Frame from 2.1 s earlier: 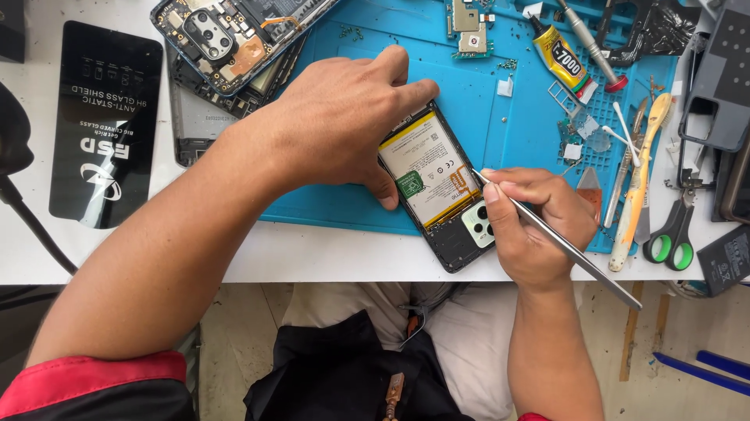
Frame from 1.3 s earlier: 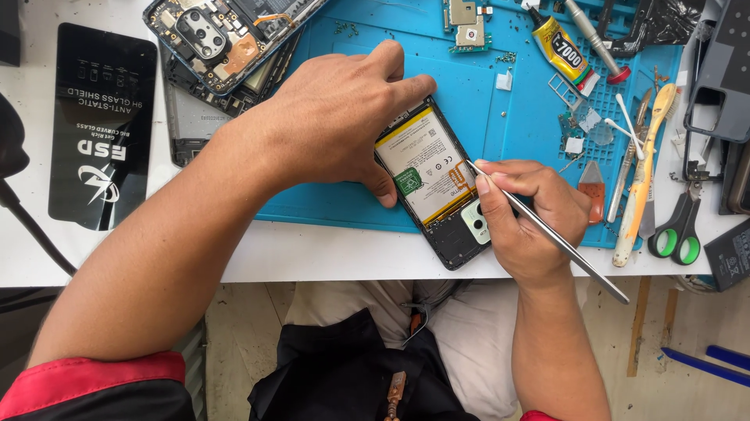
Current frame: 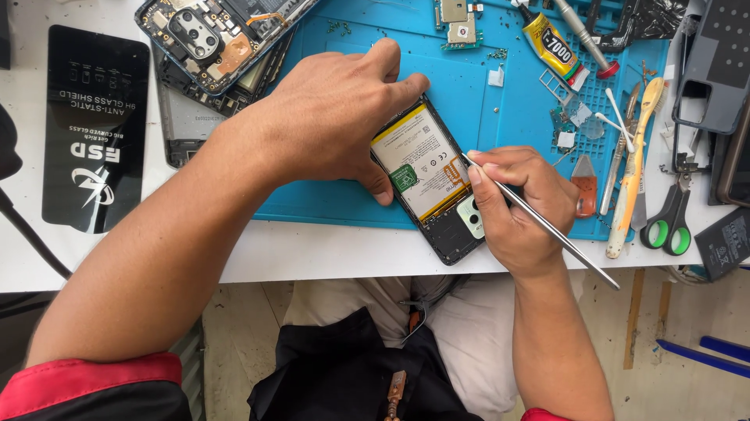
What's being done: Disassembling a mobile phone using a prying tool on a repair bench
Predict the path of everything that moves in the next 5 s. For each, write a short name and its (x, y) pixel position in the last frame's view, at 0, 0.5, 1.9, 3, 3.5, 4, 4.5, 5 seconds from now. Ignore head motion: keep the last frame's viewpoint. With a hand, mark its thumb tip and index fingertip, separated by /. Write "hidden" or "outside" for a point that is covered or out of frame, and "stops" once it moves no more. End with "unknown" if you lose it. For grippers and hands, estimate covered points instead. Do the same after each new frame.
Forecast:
metal tweezers: (540, 221) (554, 209) (564, 217) (539, 207) (570, 214) (580, 202) (581, 203) (556, 211)
left hand: (381, 209)/(408, 97) (379, 209)/(414, 93) (382, 209)/(404, 99) (382, 210)/(405, 101) (397, 213)/(406, 104) (467, 152)/(454, 158) (457, 141)/(456, 140) (476, 118)/(455, 123)
right hand: (475, 166)/(491, 179) (485, 161)/(501, 164) (485, 168)/(501, 176) (466, 159)/(480, 164) (500, 171)/(518, 159) (527, 153)/(545, 156) (528, 155)/(541, 160) (498, 172)/(515, 171)

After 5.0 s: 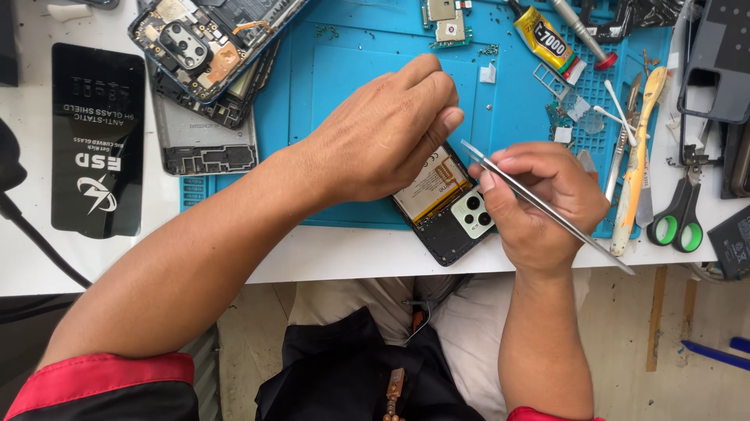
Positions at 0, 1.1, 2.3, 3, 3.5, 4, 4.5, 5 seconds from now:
metal tweezers: (547, 207) (521, 215) (530, 208) (533, 216) (508, 201) (539, 209) (507, 203) (528, 210)
left hand: (459, 116)/(441, 121) (407, 143)/(368, 102) (404, 148)/(374, 93) (401, 149)/(375, 94) (402, 149)/(372, 93) (402, 150)/(374, 93) (403, 150)/(373, 93) (407, 149)/(369, 99)
right hand: (487, 169)/(504, 168) (471, 168)/(484, 181) (473, 165)/(492, 176) (475, 170)/(493, 182) (454, 151)/(464, 164) (469, 161)/(485, 171) (455, 152)/(471, 169) (472, 157)/(486, 171)

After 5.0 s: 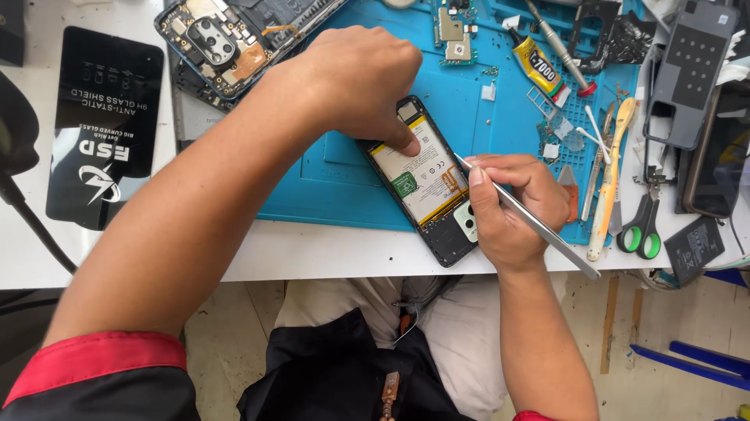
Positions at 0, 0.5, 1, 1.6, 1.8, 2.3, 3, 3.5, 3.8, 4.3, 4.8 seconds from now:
metal tweezers: (526, 215) (509, 207) (522, 190) (517, 203) (515, 195) (531, 197) (525, 182) (529, 187) (527, 185) (530, 188) (526, 197)
left hand: (413, 157)/(379, 108) (418, 173)/(384, 100) (417, 173)/(383, 102) (419, 173)/(385, 102) (417, 175)/(386, 102) (416, 173)/(381, 107) (418, 174)/(387, 104) (418, 174)/(385, 105) (429, 151)/(443, 114) (424, 127)/(433, 128) (412, 124)/(430, 129)
right hand: (478, 166)/(489, 179) (460, 160)/(471, 173) (465, 151)/(477, 157) (465, 154)/(482, 172) (458, 146)/(473, 164) (471, 151)/(483, 163) (463, 143)/(476, 151) (468, 146)/(482, 151) (463, 144)/(478, 147) (475, 141)/(484, 150) (467, 147)/(478, 158)

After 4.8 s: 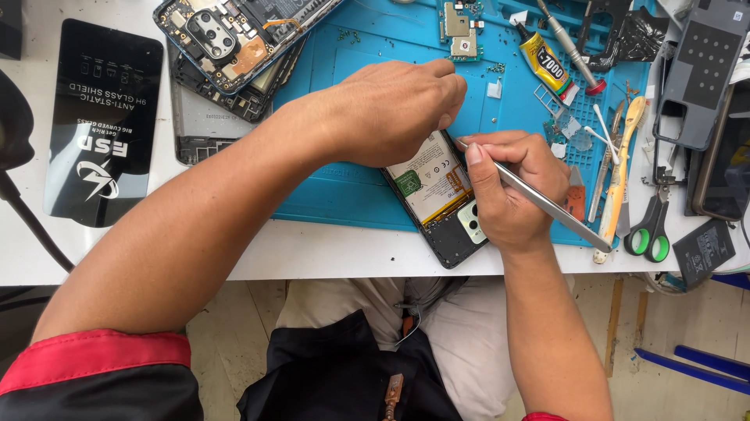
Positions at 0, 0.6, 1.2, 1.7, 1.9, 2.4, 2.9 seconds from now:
metal tweezers: (534, 195) (522, 194) (525, 190) (513, 189) (520, 174) (540, 182) (517, 188)
left hand: (417, 120)/(436, 126) (431, 113)/(435, 116) (416, 125)/(386, 93) (408, 156)/(386, 103) stops
right hand: (474, 144)/(485, 155) (466, 144)/(477, 154) (467, 144)/(479, 153) (455, 141)/(469, 154) (458, 136)/(471, 144) (480, 152)/(499, 147) (463, 143)/(478, 155)

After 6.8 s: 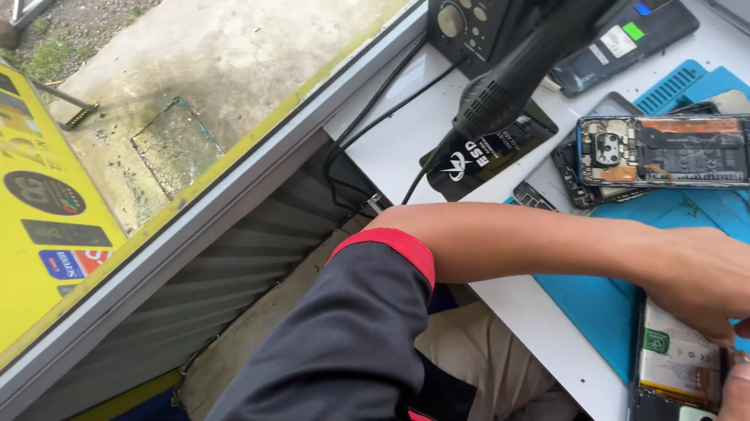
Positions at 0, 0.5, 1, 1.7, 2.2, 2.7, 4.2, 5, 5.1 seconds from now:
left hand: (723, 341)/(739, 324) (727, 336)/(734, 331) (720, 316)/(718, 323) (725, 289)/outside (696, 313)/(694, 274) (699, 310)/(702, 280) (697, 319)/(696, 273) (700, 321)/(694, 278) (699, 321)/(695, 279)

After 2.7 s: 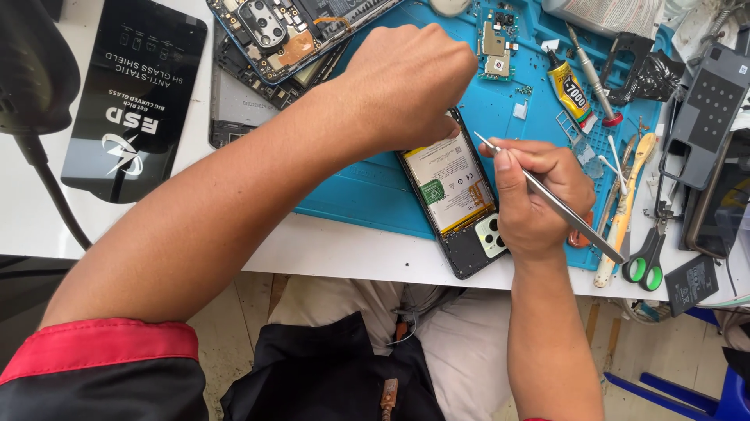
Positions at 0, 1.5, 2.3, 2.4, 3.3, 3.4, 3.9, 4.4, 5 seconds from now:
metal tweezers: (550, 196) (540, 197) (547, 195) (540, 194) (547, 186) (545, 187) (571, 185) (563, 190) (556, 189)
left hand: (446, 126)/(433, 97) (450, 135)/(427, 93) (451, 136)/(427, 99) (451, 136)/(429, 100) (450, 136)/(440, 103) (454, 134)/(458, 102) (448, 106)/(452, 121) (462, 101)/(463, 111) (471, 148)/(446, 147)
right hand: (504, 150)/(510, 158) (493, 148)/(501, 159) (496, 146)/(502, 157) (494, 145)/(500, 156) (497, 140)/(506, 147) (494, 140)/(503, 145) (529, 138)/(528, 149) (523, 137)/(524, 149) (511, 140)/(519, 147)

